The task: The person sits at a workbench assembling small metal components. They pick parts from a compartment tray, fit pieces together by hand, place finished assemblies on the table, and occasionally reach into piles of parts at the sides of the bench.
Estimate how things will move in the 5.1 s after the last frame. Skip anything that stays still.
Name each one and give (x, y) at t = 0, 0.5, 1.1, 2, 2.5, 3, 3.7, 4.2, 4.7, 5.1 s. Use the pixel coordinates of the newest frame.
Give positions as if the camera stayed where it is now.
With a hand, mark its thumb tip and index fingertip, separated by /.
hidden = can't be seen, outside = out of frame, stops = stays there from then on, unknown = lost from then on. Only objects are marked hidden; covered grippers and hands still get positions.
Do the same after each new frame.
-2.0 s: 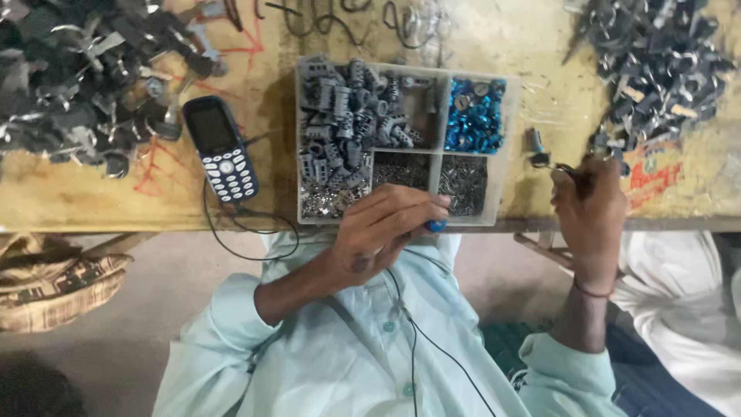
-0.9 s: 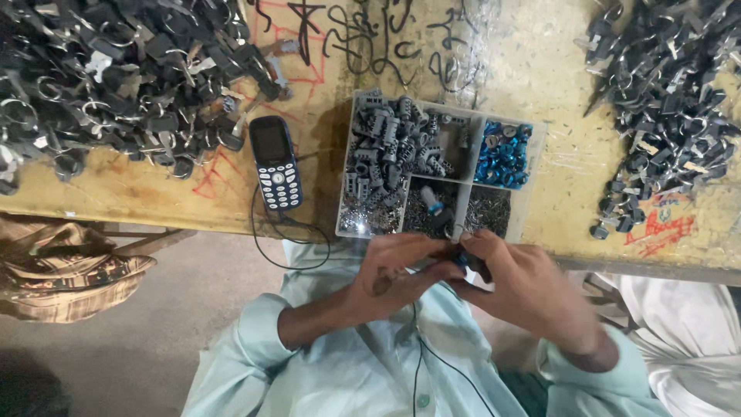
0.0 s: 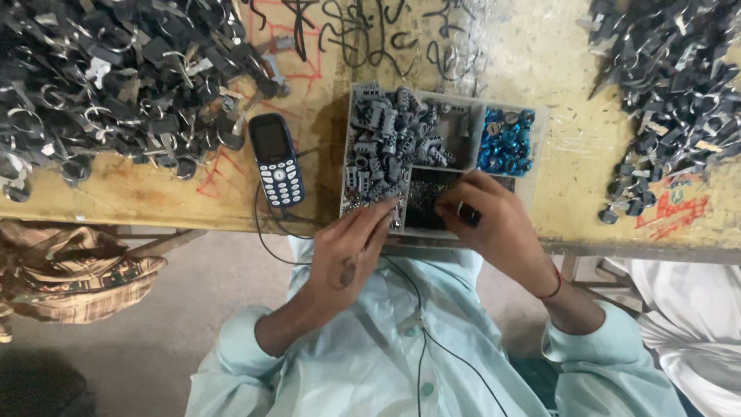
left hand: (380, 230)/(388, 204) (446, 215)/(450, 201) (455, 216)/(463, 206) (457, 202)/(457, 187) (456, 213)/(454, 205) (474, 222)/(473, 212) (467, 229)/(471, 223) (454, 235)/(456, 231) (468, 229)/(463, 230) (482, 233)/(479, 216)
right hand: (446, 212)/(449, 201) (468, 214)/(463, 214) (471, 219)/(468, 219) (477, 206)/(483, 196) (506, 202)/(515, 194) (517, 197)/(515, 192) (478, 224)/(477, 219) (465, 147)/(471, 128) (491, 225)/(481, 211) (496, 230)/(493, 210)

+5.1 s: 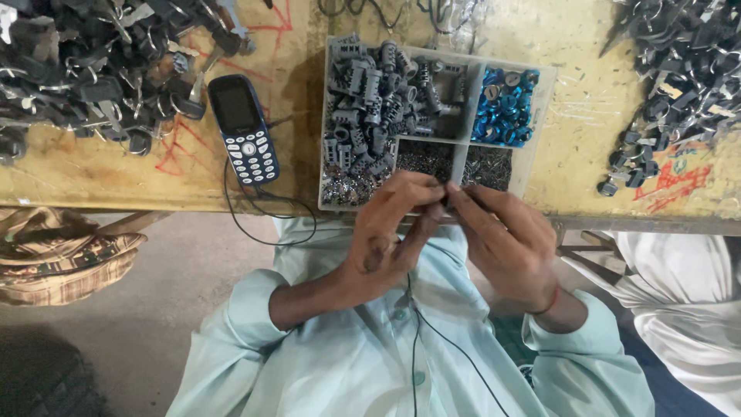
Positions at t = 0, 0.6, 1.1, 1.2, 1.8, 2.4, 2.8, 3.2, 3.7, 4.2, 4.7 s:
grey lock cylinder: (446, 203) hidden hidden hidden (455, 216) (443, 230) (443, 247) (435, 246) (436, 235) (437, 223) (446, 214)
blue metal cap: hidden hidden (530, 105) (533, 109) (460, 215) (455, 233) (454, 251) (446, 250) (448, 237) (451, 225) (460, 215)
left hand: (440, 219)/(437, 201) (434, 221)/(439, 209) (440, 219)/(447, 209) (446, 219)/(454, 208) (460, 230)/(465, 223) (470, 246)/(485, 218) (467, 263)/(484, 240) (456, 259)/(452, 241) (461, 287)/(462, 267) (459, 241)/(469, 223) (462, 224)/(472, 207)
right hand: (457, 214)/(451, 194) (496, 104)/(503, 94) (540, 102)/(546, 96) (538, 110)/(539, 96) (491, 220)/(491, 214) (537, 218)/(529, 194) (497, 267)/(495, 238) (490, 248)/(485, 235) (498, 298)/(486, 297) outside outside

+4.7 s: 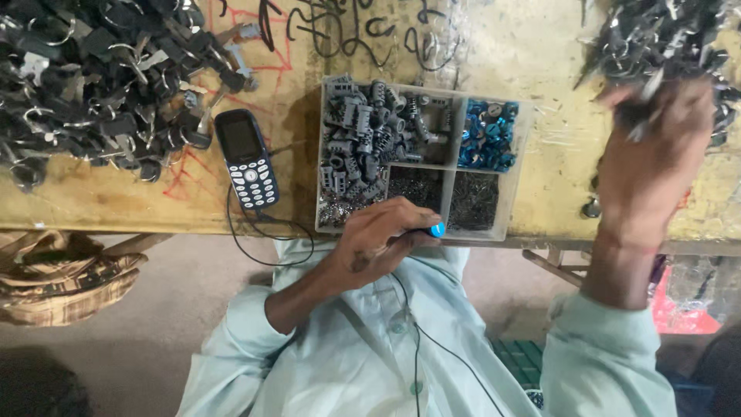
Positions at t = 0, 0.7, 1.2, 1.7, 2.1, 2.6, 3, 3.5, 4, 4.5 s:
grey lock cylinder: (425, 231) (483, 198) (529, 172) stops
blue metal cap: (438, 231) (489, 204) (529, 183) stops
pair of black-headed keys on a ring: (636, 114) (568, 171) (530, 203) stops
left hand: (426, 238)/(431, 223) (429, 286)/(440, 272) (355, 250)/(349, 242) (344, 263)/(337, 248) (392, 252)/(395, 242) (356, 254)/(360, 242) (419, 260)/(424, 247) (425, 274)/(429, 266) (409, 272)/(410, 263) (420, 263)/(426, 258)
right hand: (693, 100)/(654, 116) (479, 295)/(452, 253) (518, 199)/(528, 171) (412, 239)/(411, 226) (430, 239)/(426, 230) (436, 237)/(433, 236) (443, 259)/(435, 256) (439, 262)/(446, 239) (483, 243)/(482, 228) (429, 276)/(435, 268)

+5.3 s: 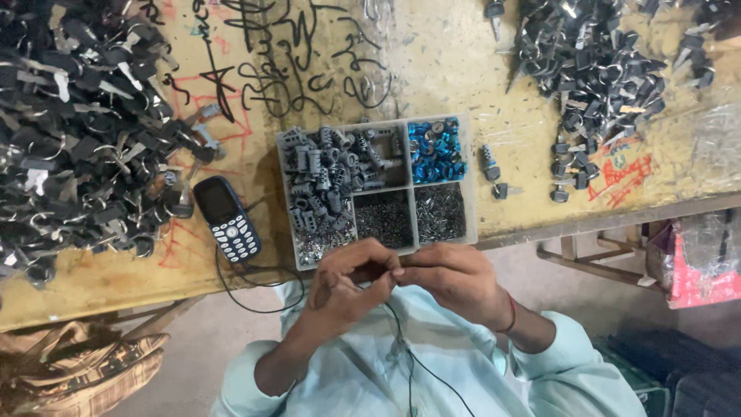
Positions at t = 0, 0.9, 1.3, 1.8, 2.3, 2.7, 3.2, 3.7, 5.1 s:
grey lock cylinder: hidden (372, 153) (404, 243) (408, 252) (400, 242) (397, 241) (395, 240) (392, 239) (364, 262)
blue metal cap: hidden hidden hidden hidden hidden hidden (442, 191) (410, 233) (374, 262)
left hand: (391, 276)/(394, 269) (373, 268)/(377, 262) (383, 253)/(386, 252) (398, 259)/(392, 261) (394, 253)/(391, 236) (406, 267)/(405, 255) (397, 252)/(396, 247) (380, 256)/(390, 243) (374, 267)/(372, 249)
right hand: (413, 285)/(405, 278) (374, 163)/(380, 144) (409, 249)/(399, 234) (418, 255)/(408, 241) (412, 250)/(401, 226) (433, 171)/(439, 160) (444, 199)/(435, 187) (416, 248)/(408, 222) (383, 165)/(372, 153)

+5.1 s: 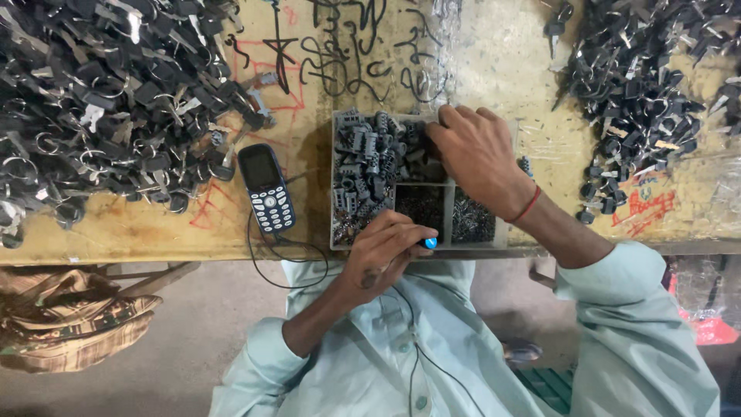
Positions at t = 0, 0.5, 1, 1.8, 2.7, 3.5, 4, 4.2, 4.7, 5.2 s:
pair of black-headed keys on a ring: hidden hidden (536, 200) (439, 239) hidden hidden hidden hidden hidden hidden
grey lock cylinder: (419, 242) (426, 248) (452, 257) (435, 256) hidden hidden hidden hidden hidden hidden
blue metal cap: (430, 243) (436, 249) (464, 259) (446, 259) hidden hidden hidden hidden hidden hidden
left hand: (425, 249)/(432, 229) (430, 260)/(438, 238) (454, 265)/(469, 247) (435, 263)/(443, 248) (356, 273)/(365, 243) (421, 237)/(422, 224) (429, 247)/(432, 223) (440, 255)/(444, 249) (424, 245)/(424, 239) (448, 249)/(452, 244)
right hand: (442, 153)/(434, 139) (509, 160)/(513, 136) (544, 214)/(556, 203) (440, 296)/(456, 248) (439, 238)/(441, 227) (439, 236)/(441, 237) (452, 237)/(460, 234) (447, 250)/(463, 237) (482, 227)/(486, 217) (459, 258)/(464, 251)

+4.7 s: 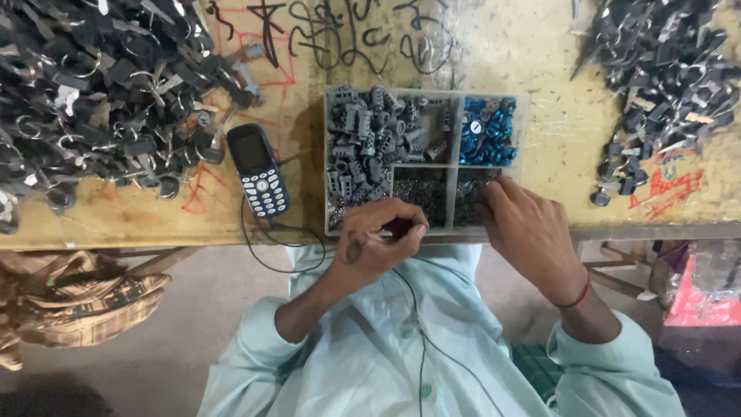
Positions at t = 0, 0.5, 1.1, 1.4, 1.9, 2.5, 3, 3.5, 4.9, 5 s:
grey lock cylinder: hidden hidden hidden hidden (450, 240) (451, 247) (440, 249) hidden (436, 234) (437, 233)
left hand: (420, 228)/(420, 222) (445, 232)/(450, 227) (424, 259)/(427, 256) (408, 237)/(413, 236) (435, 246)/(432, 244) (443, 256)/(432, 255) (432, 252)/(421, 252) (422, 260)/(421, 248) (442, 239)/(450, 220) (444, 240)/(451, 221)
right hand: (484, 208)/(488, 197) (457, 241)/(462, 234) (440, 252)/(441, 225) (409, 159)/(413, 136) (456, 242)/(454, 223) (462, 258)/(454, 237) (462, 253)/(446, 241) (477, 152)/(484, 144) (609, 107)/(582, 79) (617, 83)/(609, 74)

